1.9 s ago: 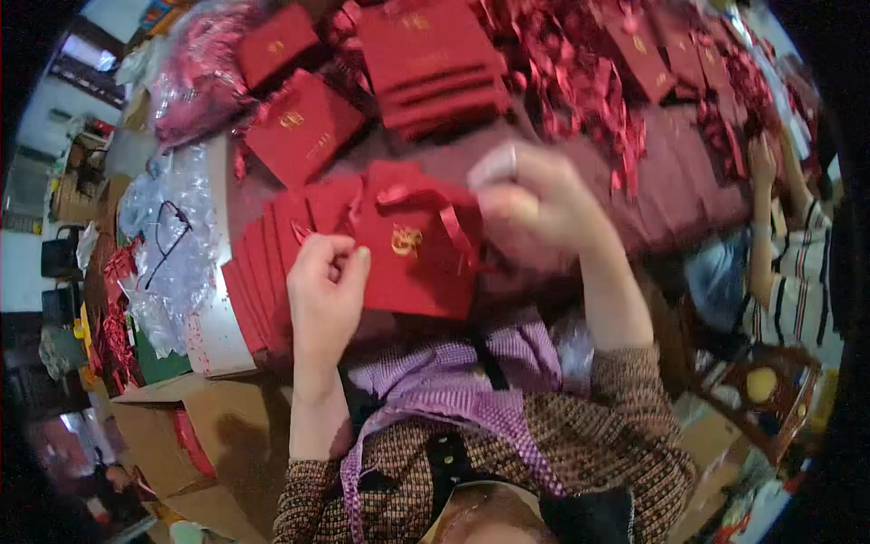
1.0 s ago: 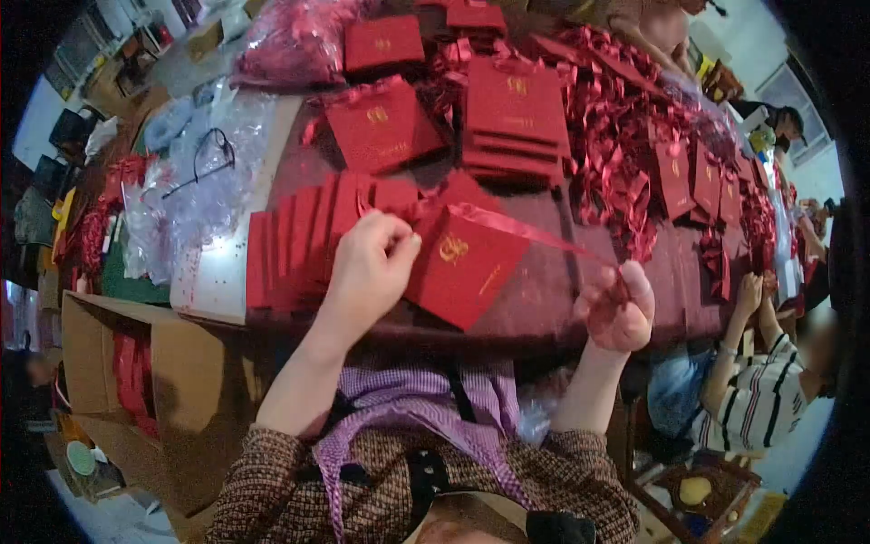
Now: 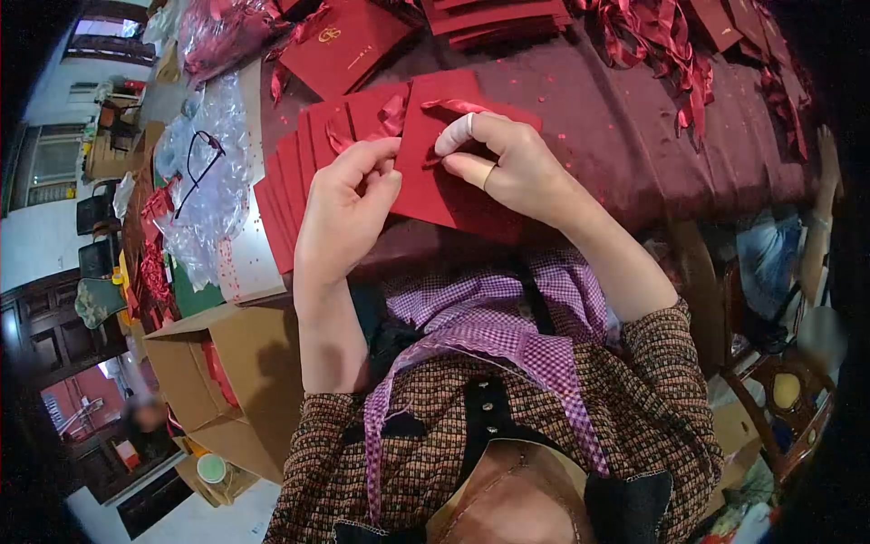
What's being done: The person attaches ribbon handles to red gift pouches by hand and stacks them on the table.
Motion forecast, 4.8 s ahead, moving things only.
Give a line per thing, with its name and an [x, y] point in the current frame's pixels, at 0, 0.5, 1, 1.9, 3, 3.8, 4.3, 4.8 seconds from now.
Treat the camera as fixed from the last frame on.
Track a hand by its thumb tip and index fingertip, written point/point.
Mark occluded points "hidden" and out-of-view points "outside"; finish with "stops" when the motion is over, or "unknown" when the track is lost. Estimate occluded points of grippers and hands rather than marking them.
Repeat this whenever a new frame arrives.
red gift pouch with gold logo: [459, 156] [459, 146] [476, 116] [492, 120] [522, 128] [502, 123] [489, 127] [477, 131]
red satin ribbon: [442, 109] [446, 98] [399, 99] [404, 115] [425, 118] [412, 118] [412, 131] [412, 141]
left hand: [396, 176]/[399, 146] [392, 168]/[393, 142] [406, 163]/[403, 146] [416, 179]/[415, 164] [453, 184]/[454, 166] [455, 167]/[451, 144] unknown
right hand: [450, 161]/[450, 149] [438, 157]/[440, 146] [427, 165]/[429, 156] [447, 181]/[440, 165] [480, 186]/[483, 171] [472, 183]/[473, 158] [470, 165]/[471, 151] [474, 163]/[473, 150]

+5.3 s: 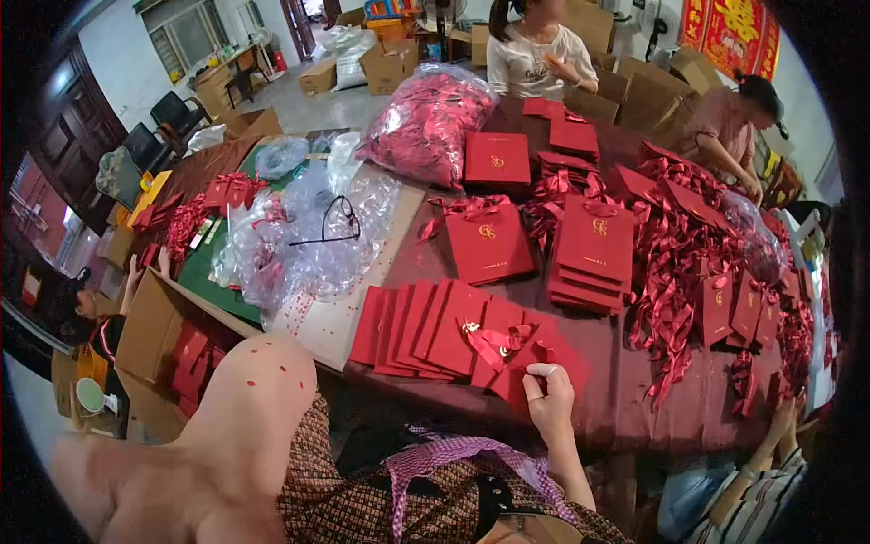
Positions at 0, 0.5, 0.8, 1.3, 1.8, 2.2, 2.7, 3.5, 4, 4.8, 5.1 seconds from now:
red satin ribbon: [506, 343] [504, 346] [504, 347] [505, 347] [505, 347] [519, 341] [527, 338] stops
left hand: [408, 539]/[476, 485] [435, 416]/[461, 358] [462, 191]/[456, 165] [451, 170]/[447, 152] [470, 347]/[474, 321] [503, 371]/[504, 360] [507, 369]/[511, 357] [518, 375]/[521, 361] stops
right hand: [529, 376]/[534, 371] [530, 378]/[535, 372] [528, 377]/[533, 372] [527, 377]/[534, 370] [535, 377]/[541, 371] [551, 371]/[553, 368] [554, 370]/[556, 368] [541, 376]/[549, 376] stops

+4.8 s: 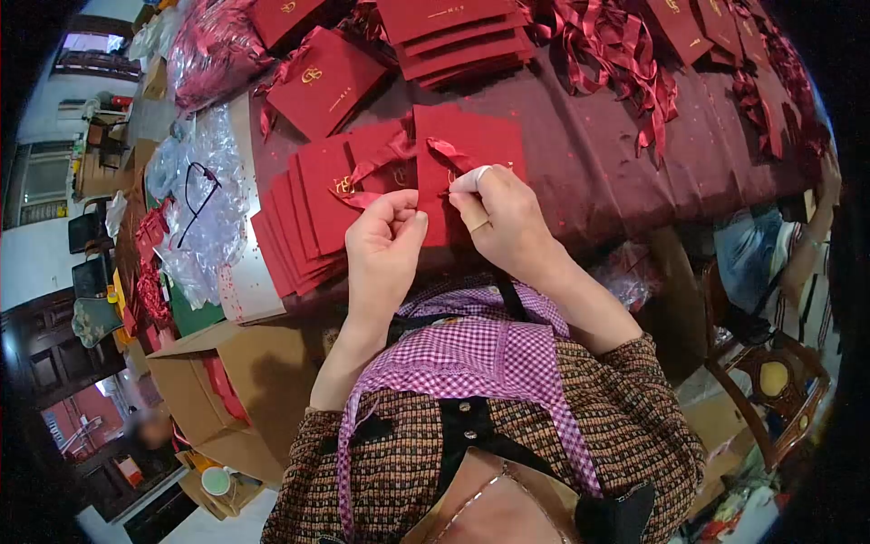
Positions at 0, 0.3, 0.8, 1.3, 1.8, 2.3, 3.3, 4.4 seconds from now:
red gift pouch with gold logo: [470, 174] [469, 176] [471, 184] [475, 186] [473, 186] [472, 194] [477, 187] [476, 194]
left hand: [422, 213]/[417, 194] [422, 214]/[418, 195] [422, 216]/[421, 210] [427, 222]/[425, 208] [424, 224]/[423, 212] [423, 221]/[423, 217] [428, 222]/[429, 211] [420, 220]/[422, 202]
right hand: [457, 196]/[465, 189] [456, 199]/[463, 193] [458, 213]/[466, 206] [453, 215]/[464, 213] [452, 213]/[460, 207] [458, 205]/[463, 201] [454, 225]/[461, 222] [455, 222]/[463, 214]

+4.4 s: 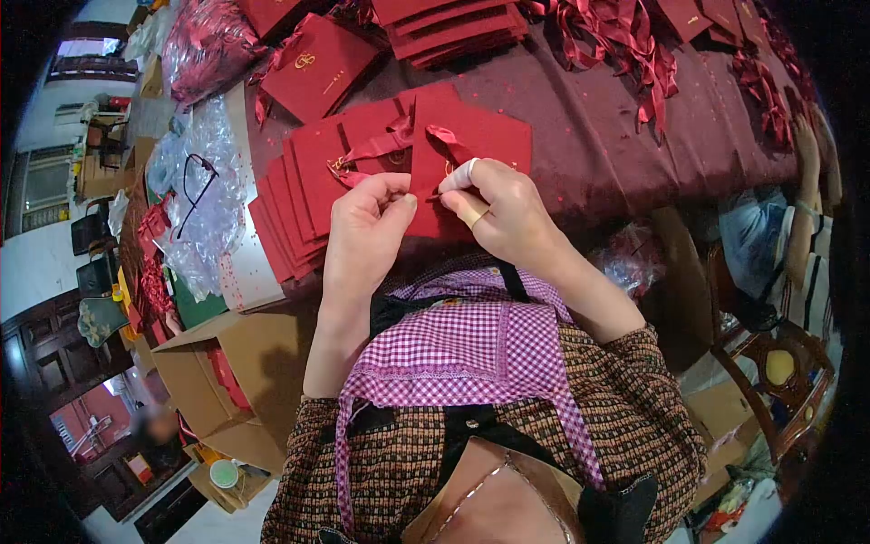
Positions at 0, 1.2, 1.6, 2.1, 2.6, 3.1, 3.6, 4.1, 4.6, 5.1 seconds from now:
red gift pouch with gold logo: [470, 169] [472, 163] [464, 153] [473, 162] [478, 166] [478, 166] [489, 163] [471, 166] [473, 208] [464, 277]
red satin ribbon: [400, 136] [397, 140] [387, 133] [400, 128] [406, 133] [405, 135] [410, 130] [396, 141] [397, 173] [400, 197]
left hand: [414, 197]/[416, 179] [416, 203]/[418, 187] [420, 199]/[416, 185] [413, 195]/[414, 176] [422, 192]/[418, 168] [421, 193]/[418, 176] [423, 194]/[420, 187] [406, 204]/[411, 187] [412, 238]/[415, 228] [419, 268]/[425, 260]
right hand: [449, 197]/[457, 189] [446, 207]/[447, 200] [441, 186]/[446, 181] [453, 180]/[455, 178] [454, 179]/[457, 178] [451, 195]/[459, 187] [452, 211]/[455, 204] [444, 201]/[454, 193] [453, 235]/[447, 210] [446, 260]/[440, 235]

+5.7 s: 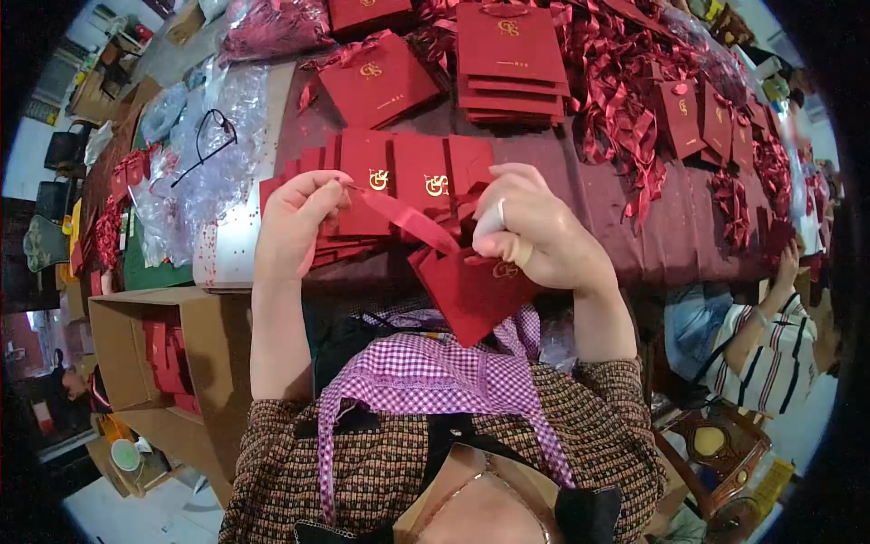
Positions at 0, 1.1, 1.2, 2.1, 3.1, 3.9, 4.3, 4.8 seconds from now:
red gift pouch with gold logo: [476, 283] outside [309, 1] hidden hidden hidden hidden hidden
red satin ribbon: [415, 222] [238, 7] hidden hidden hidden hidden hidden hidden
red gift pouch with gold logo: [443, 180] [443, 180] [443, 180] [443, 180] [443, 180] [452, 214] [454, 221] [457, 225]
red satin ribbon: hidden hidden hidden [634, 169] [550, 187] [538, 186] stops
left hand: [335, 188]/[347, 187] [283, 204]/[310, 193] [282, 216]/[307, 206] [435, 204]/[414, 160] [425, 186]/[406, 171] [421, 185]/[416, 164] [425, 193]/[421, 170] [440, 197]/[439, 190]
right hand: [478, 254]/[493, 242] [387, 21]/outside [371, 20]/[350, 4] [623, 178]/[645, 162] [551, 244]/[537, 227] [471, 202]/[476, 180] [463, 197]/[472, 196] [454, 208]/[474, 208]

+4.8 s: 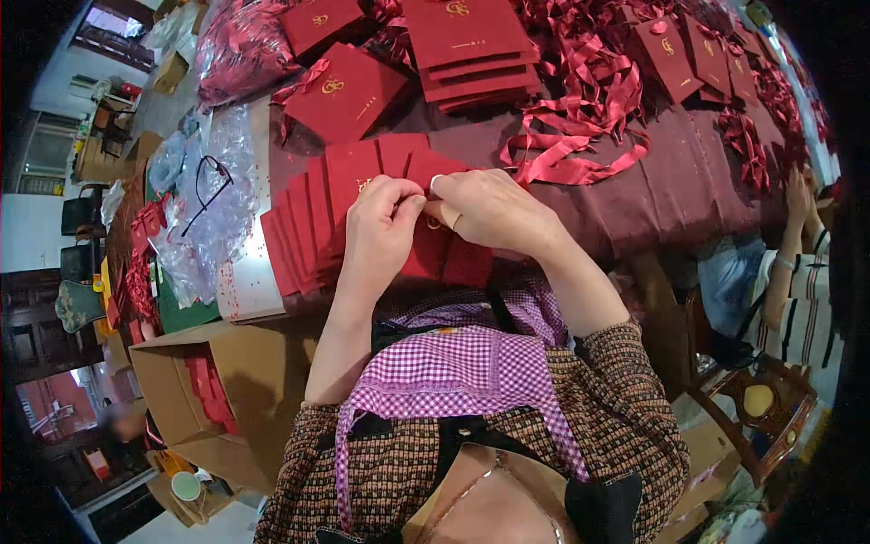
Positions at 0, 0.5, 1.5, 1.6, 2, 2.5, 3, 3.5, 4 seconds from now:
red gift pouch with gold logo: [446, 222] [448, 224] [451, 234] [453, 237] [456, 236] [461, 251] [450, 239] [426, 216] [421, 197]
red satin ribbon: [517, 166] [515, 166] [515, 172] [515, 172] [511, 172] [485, 215] [416, 178] [431, 160] [468, 134]
left hand: [416, 200]/[414, 193] [409, 202]/[396, 175] [415, 206]/[414, 187] [419, 208]/[419, 188] [415, 201]/[422, 187] [417, 201]/[421, 197] [367, 206]/[362, 197] [368, 209]/[361, 213] [368, 194]/[359, 205]
right hand: [433, 208]/[455, 203] [438, 193]/[444, 185] [437, 195]/[443, 193] [438, 192]/[444, 190] [440, 202]/[445, 193] [448, 185]/[439, 178] [451, 175]/[444, 171] [483, 171]/[469, 145] [583, 148]/[549, 117]

